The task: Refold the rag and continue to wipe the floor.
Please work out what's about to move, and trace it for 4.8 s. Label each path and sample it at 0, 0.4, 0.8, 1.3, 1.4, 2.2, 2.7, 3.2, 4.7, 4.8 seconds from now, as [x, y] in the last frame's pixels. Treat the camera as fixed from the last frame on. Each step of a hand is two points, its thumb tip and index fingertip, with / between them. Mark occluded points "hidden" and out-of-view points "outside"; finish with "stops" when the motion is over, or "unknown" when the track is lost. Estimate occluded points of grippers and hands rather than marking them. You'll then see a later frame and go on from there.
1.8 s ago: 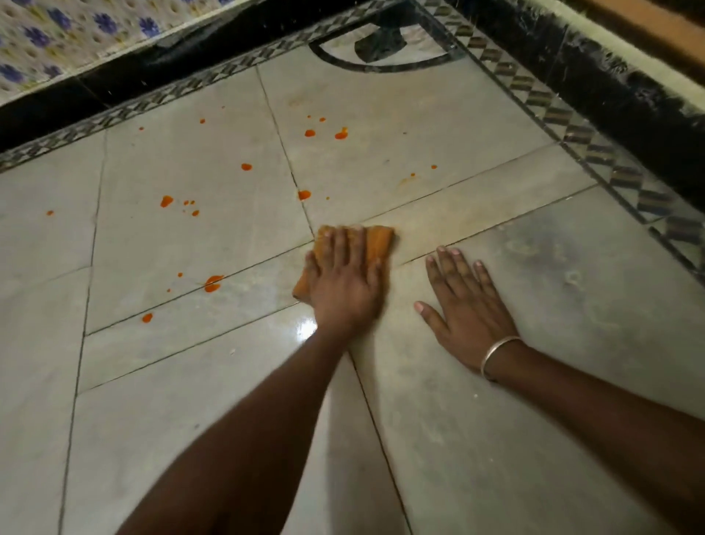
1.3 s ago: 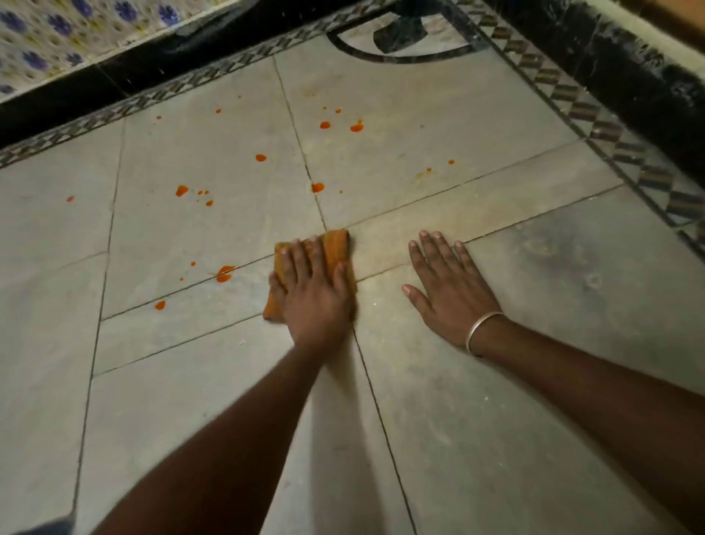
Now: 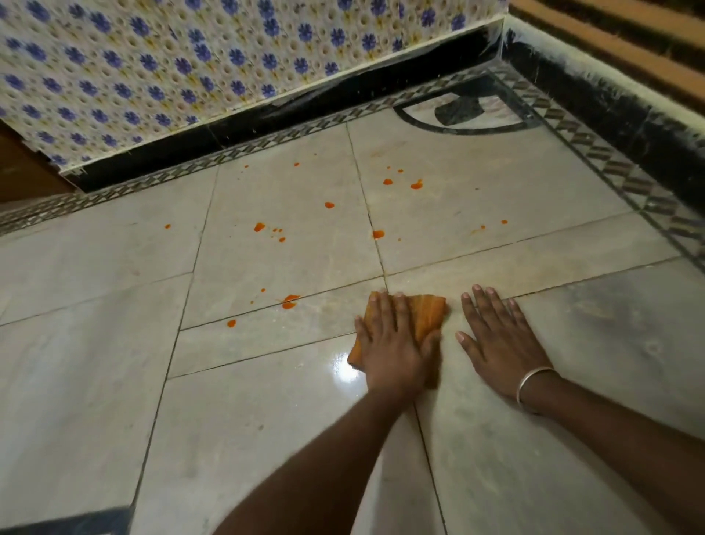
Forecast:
orange rag: [401, 336] [360, 308] [283, 255] [299, 301] [290, 301] [270, 321] [275, 327] [264, 304] [201, 308] [176, 340]
left hand: [433, 331]/[398, 297] [380, 285]/[364, 283] [287, 223]/[290, 232] [287, 274]/[277, 261] [318, 295]/[319, 271] [300, 313]/[285, 284] [307, 319]/[288, 291] [305, 322]/[282, 287] [221, 295]/[208, 279] [199, 317]/[179, 308]
right hand: [460, 335]/[470, 304] [444, 307]/[443, 273] [383, 254]/[372, 219] [342, 296]/[347, 269] [338, 293]/[345, 265] [341, 300]/[351, 271] [341, 300]/[352, 272] [340, 301]/[352, 272] [293, 308]/[301, 284] [293, 309]/[302, 285]

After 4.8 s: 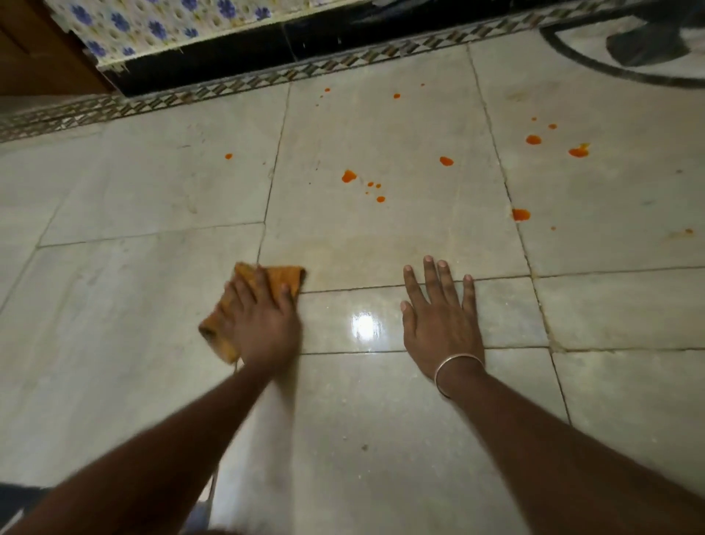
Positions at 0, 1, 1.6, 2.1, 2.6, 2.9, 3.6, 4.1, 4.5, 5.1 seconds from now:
orange rag: [251, 309] [255, 305] [293, 352] [515, 94] outside outside outside outside [694, 227] outside
left hand: [280, 286]/[253, 268] [287, 290]/[261, 264] [297, 314]/[291, 306] [483, 57]/[467, 67] outside outside/[682, 124] [674, 198]/[704, 192] outside outside outside
right hand: [408, 300]/[413, 266] [406, 304]/[410, 267] [364, 316]/[382, 281] [475, 44]/[484, 31] outside outside outside outside outside outside

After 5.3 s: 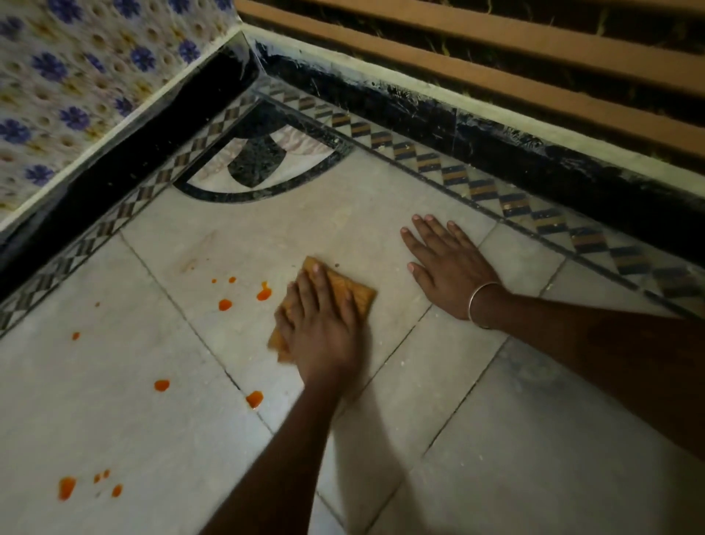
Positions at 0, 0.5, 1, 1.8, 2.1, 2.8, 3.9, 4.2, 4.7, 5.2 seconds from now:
orange rag: [322, 312] [329, 304] [332, 323] [334, 268] [276, 352] [290, 387] [240, 370] [288, 422] [245, 448] [126, 480]
left hand: [343, 293]/[309, 268] [350, 284]/[314, 263] [354, 303]/[314, 282] [340, 270]/[334, 278] [231, 360]/[246, 368] [313, 381]/[253, 359] [255, 366]/[206, 358] [302, 413]/[241, 409] [256, 435]/[209, 442] [89, 466]/[95, 459]
right hand: [413, 262]/[410, 228] [413, 262]/[409, 228] [413, 263]/[410, 228] [413, 264]/[408, 230] [347, 291]/[338, 255] [307, 330]/[301, 291] [308, 332]/[302, 293] [309, 333]/[304, 293] [312, 337]/[309, 299] [216, 415]/[196, 356]

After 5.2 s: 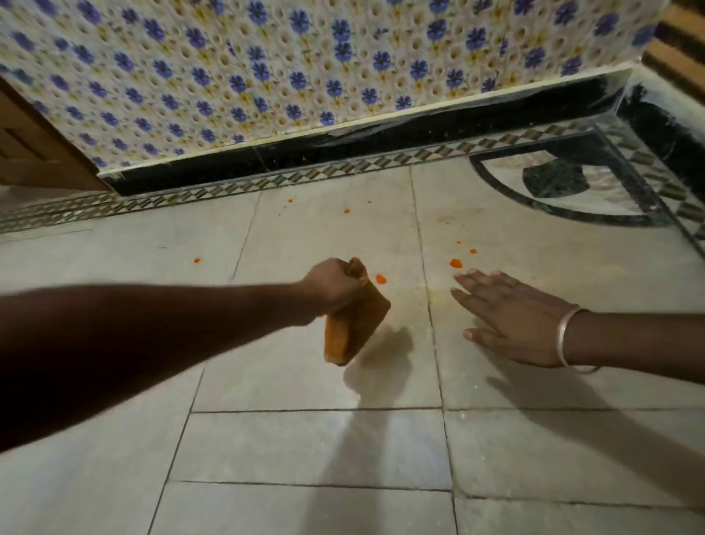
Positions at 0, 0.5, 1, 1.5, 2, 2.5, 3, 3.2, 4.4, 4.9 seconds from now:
orange rag: [354, 314] [337, 327] [308, 316] [281, 318] [272, 312] [255, 327] [234, 338] [263, 341] [258, 323] [353, 210]
left hand: [358, 290]/[358, 289] [296, 286]/[291, 282] [335, 313]/[317, 287] [304, 309]/[286, 285] [293, 298]/[271, 282] [277, 309]/[249, 296] [253, 317]/[228, 305] [289, 327]/[266, 307] [238, 300]/[244, 313] [338, 203]/[347, 174]
right hand: [461, 326]/[451, 282] [369, 327]/[376, 296] [375, 333]/[384, 302] [376, 333]/[386, 303] [375, 333]/[385, 302] [376, 334]/[385, 304] [314, 336]/[328, 308] [314, 339]/[329, 309] [267, 299]/[273, 298] [357, 191]/[363, 165]

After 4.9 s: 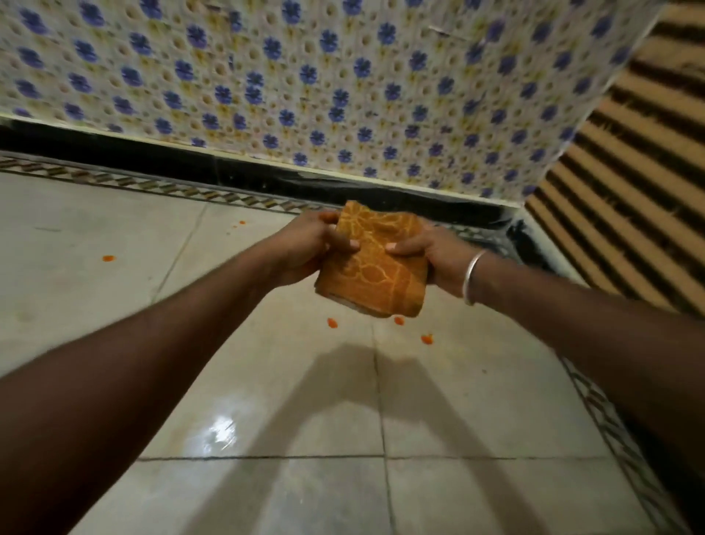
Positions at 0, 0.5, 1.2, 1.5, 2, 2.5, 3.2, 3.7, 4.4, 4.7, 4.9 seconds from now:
orange rag: [372, 260] [446, 218] [418, 252] [394, 251] [405, 253] [405, 234] [396, 244] [419, 262] [474, 322] [471, 338] [458, 337]
left hand: [352, 249]/[360, 226] [476, 213]/[460, 205] [418, 252]/[420, 241] [408, 226]/[416, 228] [386, 183]/[373, 192] [379, 195]/[371, 223] [391, 228]/[386, 210] [402, 253]/[401, 233] [446, 326]/[461, 323] [485, 334]/[478, 315] [490, 345]/[487, 324]
right hand: [382, 245]/[383, 224] [477, 165]/[446, 191] [431, 235]/[432, 233] [418, 266]/[423, 221] [409, 217]/[398, 215] [417, 218]/[424, 198] [411, 250]/[414, 230] [439, 249]/[431, 238] [500, 339]/[491, 330] [497, 339]/[506, 325] [498, 340]/[506, 328]

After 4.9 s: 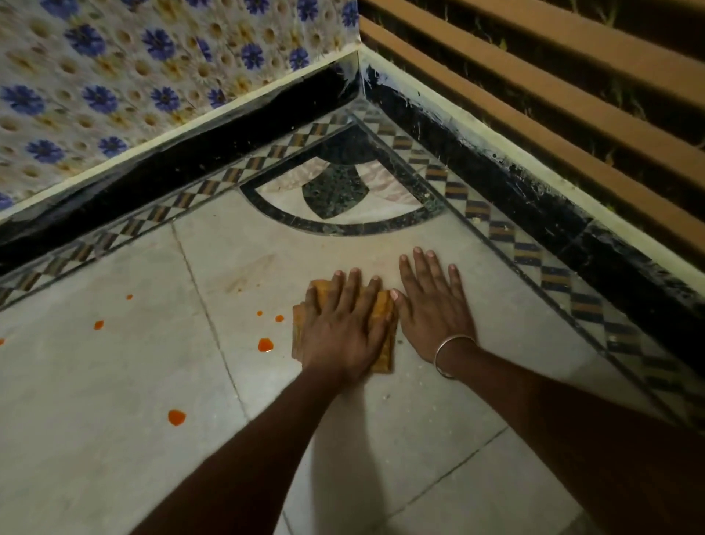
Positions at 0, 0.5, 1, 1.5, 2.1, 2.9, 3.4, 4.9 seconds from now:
orange rag: [345, 325] [329, 311] [294, 315] [281, 326] [258, 334] [282, 421] [257, 444] [112, 456]
left hand: [388, 314]/[377, 275] [370, 294]/[349, 260] [325, 295]/[299, 265] [312, 303]/[289, 277] [290, 311]/[265, 284] [305, 386]/[268, 364] [283, 410]/[246, 386] [156, 415]/[115, 400]
right hand: [399, 292]/[408, 259] [391, 302]/[398, 264] [390, 307]/[397, 267] [348, 328]/[348, 289] [351, 329]/[350, 289] [355, 327]/[351, 289] [355, 327]/[351, 292] [250, 381]/[241, 341]

